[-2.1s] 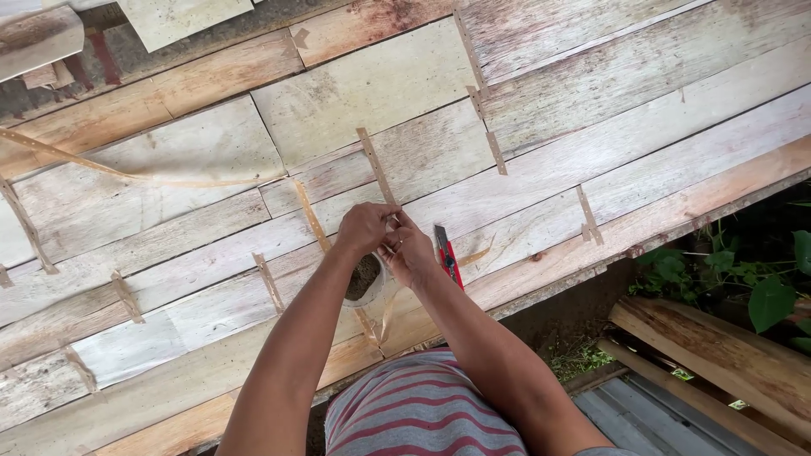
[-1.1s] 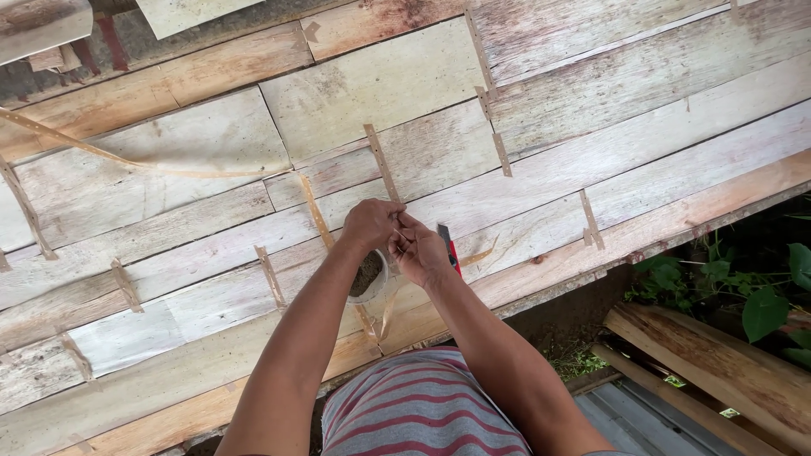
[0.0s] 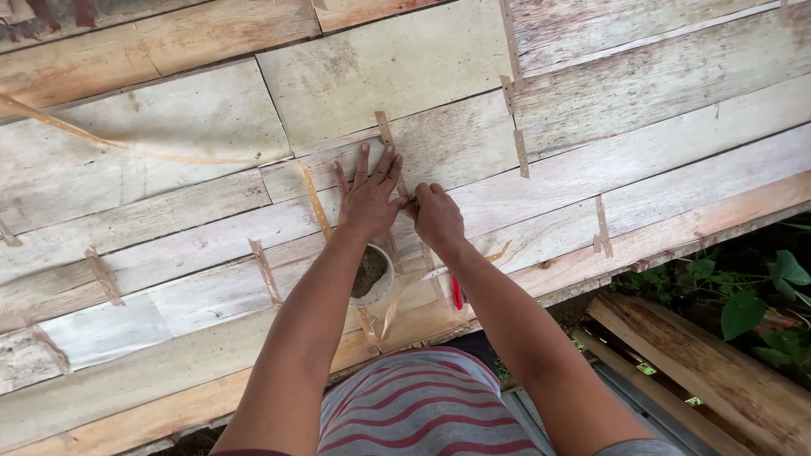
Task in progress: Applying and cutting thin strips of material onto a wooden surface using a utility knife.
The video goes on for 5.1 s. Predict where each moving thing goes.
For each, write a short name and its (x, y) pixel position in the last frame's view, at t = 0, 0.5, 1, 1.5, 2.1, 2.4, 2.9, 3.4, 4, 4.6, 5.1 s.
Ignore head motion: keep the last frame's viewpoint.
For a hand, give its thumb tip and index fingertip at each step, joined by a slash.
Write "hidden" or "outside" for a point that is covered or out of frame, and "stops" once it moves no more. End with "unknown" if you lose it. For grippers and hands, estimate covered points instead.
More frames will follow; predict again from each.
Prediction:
left hand: (405, 198)/(400, 156) (408, 211)/(401, 154) (403, 215)/(399, 154) (410, 214)/(389, 140) (404, 212)/(390, 134) (400, 190)/(390, 133) (392, 185)/(383, 130) (390, 180)/(376, 124) (372, 131)/(369, 134) stops
right hand: (406, 207)/(419, 203) (419, 210)/(431, 211) (408, 209)/(427, 211) (411, 205)/(424, 206) (411, 208)/(426, 207) (411, 211)/(428, 207) (388, 180)/(388, 141) (385, 169)/(386, 137) (388, 134)/(393, 136) stops

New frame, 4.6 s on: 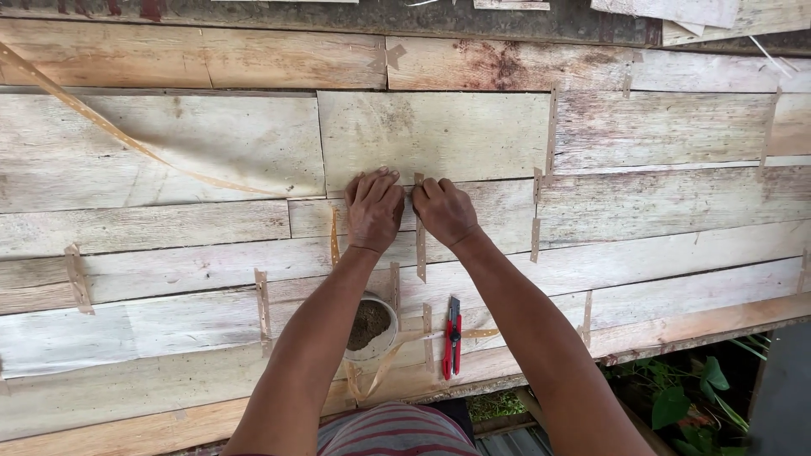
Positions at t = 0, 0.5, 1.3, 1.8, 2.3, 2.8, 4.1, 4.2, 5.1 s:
long brown paper tape strip: (335, 236) (335, 236) (335, 236) (335, 236) (335, 236) (335, 236) (335, 236) (335, 236) (228, 239)
left hand: (404, 188)/(400, 194) (405, 187)/(400, 190) (399, 188)/(397, 186) (400, 189)/(400, 181) (398, 192)/(399, 182) (397, 191)/(398, 182) (389, 195)/(417, 183) (390, 195)/(417, 184) (318, 285)/(320, 268)
right hand: (418, 195)/(421, 196) (420, 192)/(423, 194) (436, 186)/(439, 175) (416, 178)/(437, 175) (412, 210)/(440, 204) (415, 264)/(434, 262) (405, 283)/(416, 243) (406, 289)/(416, 252) (444, 326)/(460, 312)

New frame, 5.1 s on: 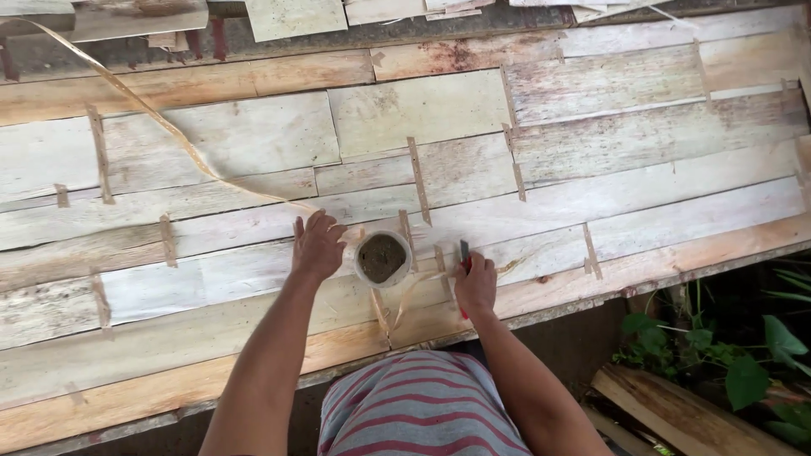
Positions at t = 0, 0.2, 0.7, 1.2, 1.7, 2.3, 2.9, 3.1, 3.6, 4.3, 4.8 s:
red utility knife: (465, 272) (473, 282) (455, 300) (447, 303) (400, 318) (357, 338) (307, 339) (328, 343) (375, 343) (392, 313) (392, 310)
long brown paper tape strip: (272, 198) (268, 220) (255, 273) (228, 323) (233, 354) (207, 352) (174, 365) (184, 358) (191, 335) (211, 330) (208, 314)
left hand: (344, 244)/(344, 231) (333, 255)/(331, 253) (314, 303)/(311, 303) (267, 339)/(260, 327) (335, 307)/(336, 300) (339, 330)/(344, 326) (316, 320)/(324, 313) (257, 265)/(297, 256) (295, 234)/(293, 227) (324, 235)/(335, 229) (302, 211)/(309, 199)
right hand: (457, 268)/(470, 256) (469, 267)/(477, 255) (426, 270)/(436, 262) (432, 274)/(434, 269) (390, 275)/(396, 278) (371, 283)/(372, 286) (302, 295)/(305, 278) (320, 298)/(321, 289) (360, 299)/(366, 295) (373, 270)/(383, 255) (372, 272)/(379, 281)

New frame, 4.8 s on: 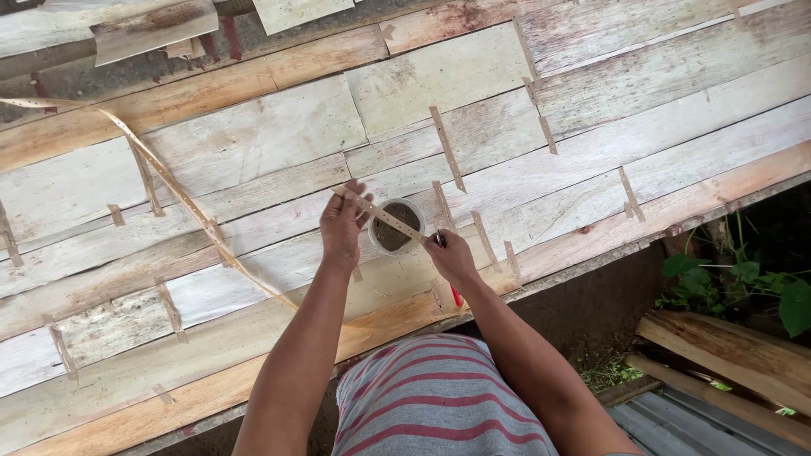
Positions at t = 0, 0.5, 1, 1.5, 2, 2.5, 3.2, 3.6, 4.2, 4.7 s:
red utility knife: (450, 276) (451, 266) (453, 262) (505, 288) (505, 301) (471, 281) (388, 261) (364, 263) (405, 298) (396, 285)
round plastic tub with brown sponge: (395, 225) (395, 225) (395, 225) (399, 225) (376, 216) (363, 214) (316, 228) (252, 274) (241, 270) (241, 270)
long brown paper tape strip: (285, 300) (296, 307) (298, 306) (303, 309) (295, 307) (294, 312) (263, 304) (263, 321) (211, 239) (219, 237)
left hand: (350, 192)/(354, 180) (425, 274)/(417, 226) (426, 271)/(418, 224) (423, 266)/(418, 223) (387, 244)/(393, 217) (427, 220)/(441, 229) (339, 257)/(346, 240) (319, 259)/(317, 247) (339, 178)/(332, 172) (342, 148)/(340, 145)
right hand: (422, 243)/(429, 252) (430, 239)/(433, 247) (431, 238)/(436, 246) (484, 258)/(486, 263) (486, 266)/(487, 269) (466, 240)/(465, 240) (371, 215)/(372, 214) (346, 227)/(348, 223) (386, 258)/(388, 258) (380, 244)/(382, 247)

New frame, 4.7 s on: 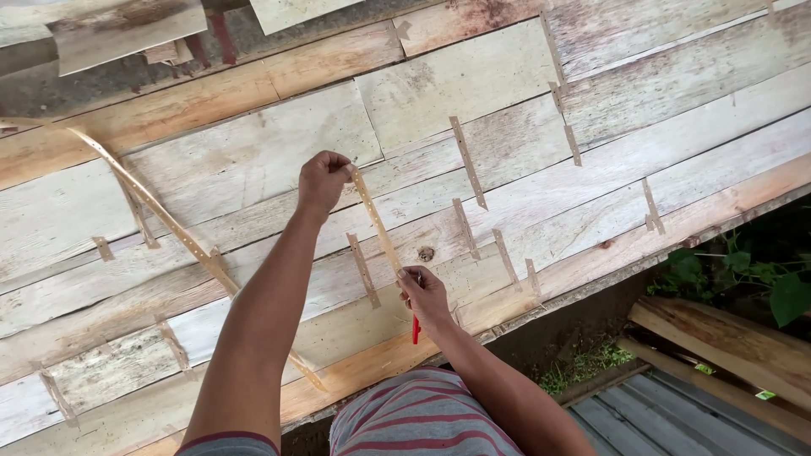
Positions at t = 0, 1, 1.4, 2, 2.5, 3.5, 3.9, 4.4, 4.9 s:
red utility knife: (417, 317) (410, 300) stops
left hand: (352, 166)/(350, 163) (362, 183)/(360, 182) (352, 193)/(359, 183) (346, 156)/(345, 156) (344, 156)/(339, 158) (334, 146)/(333, 147) (384, 183)/(364, 148) (375, 182)/(361, 148) (376, 197)/(355, 157)
right hand: (398, 273)/(399, 275) (401, 256)/(403, 262) (400, 255)/(402, 262) (397, 256)/(399, 261) (388, 257)/(389, 264) (386, 255)/(387, 262) (386, 252)/(387, 261) (385, 249)/(385, 259) (386, 256)/(386, 263)

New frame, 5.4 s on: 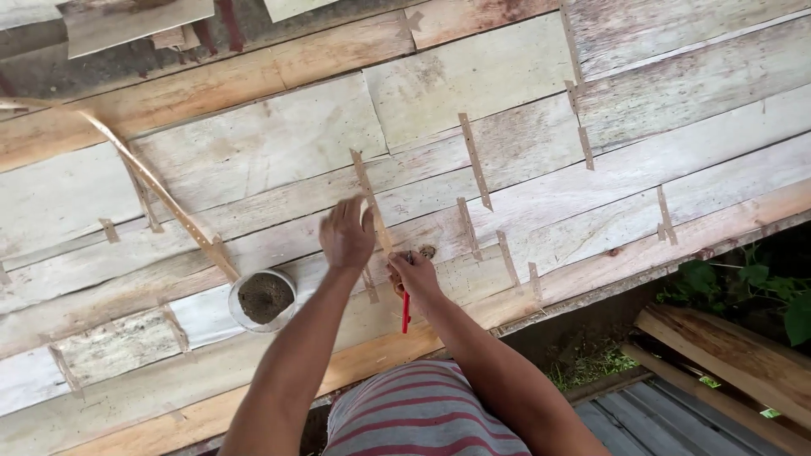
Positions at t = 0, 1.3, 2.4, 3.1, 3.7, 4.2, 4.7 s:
red utility knife: (405, 301) (394, 216) (382, 168) (405, 151) (412, 151) (389, 149) (381, 161)
left hand: (373, 210)/(365, 197) (381, 223)/(380, 226) (375, 219)/(374, 223) (384, 199)/(384, 193) (385, 205)/(388, 196) (380, 206)/(381, 194) (380, 209)/(378, 198)
right hand: (391, 255)/(391, 262) (396, 224)/(402, 224) (363, 180)/(386, 170) (396, 159)/(404, 154) (396, 153)/(408, 152) (379, 157)/(391, 154) (378, 165)/(379, 160)

